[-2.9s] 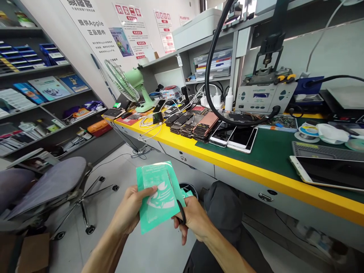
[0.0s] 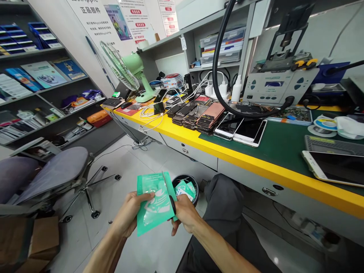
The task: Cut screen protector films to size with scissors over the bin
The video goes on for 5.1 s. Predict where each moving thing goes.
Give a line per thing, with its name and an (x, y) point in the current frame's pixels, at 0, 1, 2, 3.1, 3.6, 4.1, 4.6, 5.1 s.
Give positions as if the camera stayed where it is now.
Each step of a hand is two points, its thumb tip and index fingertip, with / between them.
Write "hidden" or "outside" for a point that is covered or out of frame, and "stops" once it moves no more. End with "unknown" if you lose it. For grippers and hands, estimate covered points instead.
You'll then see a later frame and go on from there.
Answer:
green screen protector film: (155, 201) (158, 199) (162, 197) (166, 189) (169, 189) (159, 191) (153, 193) (146, 182)
black-handled scissors: (171, 198) (172, 198) (174, 196) (174, 195) (176, 196) (175, 192) (173, 198) (181, 185)
left hand: (158, 193)/(155, 200) (161, 194)/(160, 198) (165, 193)/(164, 194) (168, 188)/(168, 189) (171, 186)/(171, 188) (162, 189)/(162, 189) (155, 192)/(155, 190) (146, 181)/(148, 180)
right hand: (168, 211)/(168, 214) (164, 207)/(169, 211) (165, 199)/(169, 207) (169, 194)/(169, 197) (173, 192)/(173, 195) (172, 192)/(172, 196) (172, 200)/(173, 203) (175, 189)/(178, 194)

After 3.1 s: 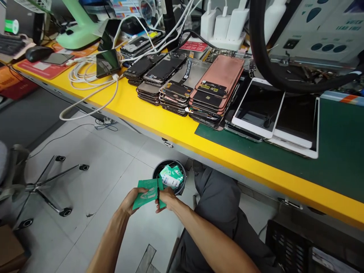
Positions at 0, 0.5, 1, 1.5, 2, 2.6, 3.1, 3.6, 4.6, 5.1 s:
green screen protector film: (146, 193) (151, 189) (137, 196) (128, 201) (98, 227) outside outside outside outside outside
black-handled scissors: (158, 193) (161, 191) (159, 186) (158, 194) (167, 201) (171, 246) (172, 263) (174, 258) (193, 250) (212, 226)
left hand: (150, 191)/(149, 191) (154, 183)/(153, 186) (141, 193)/(141, 191) (131, 199)/(131, 195) (97, 231)/(105, 217) outside outside outside outside outside
right hand: (152, 194)/(152, 196) (156, 189)/(157, 191) (155, 188)/(156, 191) (156, 198)/(158, 199) (158, 214)/(164, 213) outside/(162, 250) outside/(159, 270) outside/(161, 272) outside/(170, 260) outside/(180, 233)

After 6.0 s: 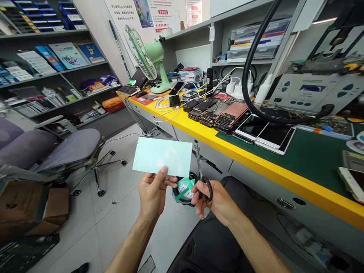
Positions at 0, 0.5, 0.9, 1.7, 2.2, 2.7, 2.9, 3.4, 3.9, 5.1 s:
green screen protector film: (163, 157) (162, 197) (171, 174) (149, 161) (148, 166) (148, 166) (146, 166) (144, 166) (146, 166) (152, 166)
black-handled scissors: (201, 177) (215, 170) (212, 164) (191, 190) (186, 190) (187, 189) (186, 189) (186, 190) (186, 188) (184, 183)
left hand: (167, 169)/(164, 169) (163, 198)/(168, 180) (182, 192)/(182, 177) (168, 161)/(166, 156) (165, 165)/(163, 161) (167, 164)/(164, 162) (166, 165)/(166, 165) (166, 163)/(166, 165) (167, 163)/(167, 165) (171, 163)/(165, 165)
right hand: (197, 182)/(193, 193) (211, 173)/(204, 185) (198, 174)/(200, 177) (182, 201)/(182, 200) (176, 198)/(180, 203) (177, 197)/(183, 206) (174, 201)/(186, 208) (175, 199)/(187, 209) (176, 197)/(186, 209) (177, 189)/(181, 201)

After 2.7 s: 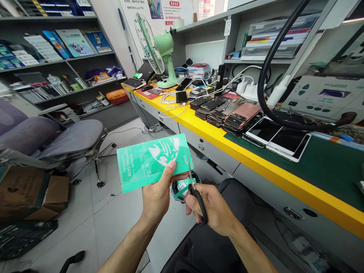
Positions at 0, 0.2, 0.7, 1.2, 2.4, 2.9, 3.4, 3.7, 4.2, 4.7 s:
green screen protector film: (155, 162) (153, 163) (151, 162) (153, 162) (158, 162) (162, 165) (166, 171) (167, 170) (169, 172) (169, 174)
black-handled scissors: (194, 190) (193, 190) (192, 190) (192, 188) (190, 183) (186, 183) (185, 184) (185, 185) stops
left hand: (175, 163)/(171, 159) (174, 163)/(173, 163) (174, 161)/(173, 163) (175, 161)/(173, 162) (178, 161)/(171, 163) (178, 167)/(173, 166) (178, 174)/(175, 174) (179, 174)/(176, 174) (180, 176)/(176, 176) (178, 178)/(176, 178)
right hand: (184, 198)/(189, 208) (181, 202)/(192, 210) (181, 200)/(192, 211) (182, 198)/(191, 211) (183, 189)/(186, 202) (181, 184)/(181, 198) (178, 182)/(180, 196) (178, 182)/(180, 195) (179, 187)/(179, 194) (177, 188)/(176, 192)

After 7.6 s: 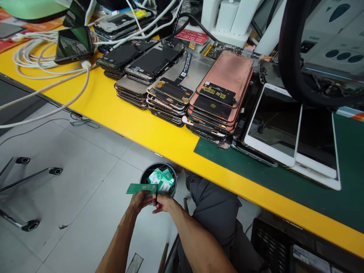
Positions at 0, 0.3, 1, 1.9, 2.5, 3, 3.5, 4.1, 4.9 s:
green screen protector film: (142, 189) (136, 189) (120, 225) hidden hidden hidden hidden hidden hidden
black-handled scissors: (156, 196) (152, 203) (139, 229) outside outside outside outside outside outside
left hand: (151, 188)/(152, 189) (145, 186)/(146, 187) (132, 223)/(141, 215) unknown

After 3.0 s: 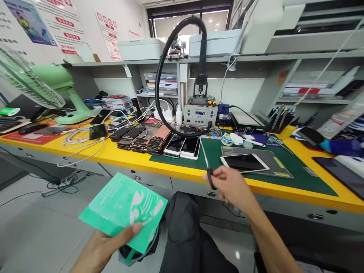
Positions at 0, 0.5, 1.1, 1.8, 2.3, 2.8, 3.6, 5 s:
green screen protector film: (125, 210) (159, 206) (177, 219) (179, 224) (199, 221) (214, 207) (211, 199) (212, 184)
black-handled scissors: (208, 168) (208, 153) stops
left hand: (142, 221)/(141, 212) (166, 223)/(167, 217) (162, 200)/(161, 208) (165, 207)/(159, 204) (152, 202)/(164, 190) (204, 178)/(204, 179) (211, 183)/(210, 189) (215, 180)/(214, 176)
right hand: (202, 176)/(209, 181) (203, 158)/(211, 160) (177, 197)/(172, 195) (181, 200)/(174, 199) (190, 193)/(183, 196) (216, 175)/(203, 190) (221, 185)/(214, 185) (219, 167)/(221, 172)

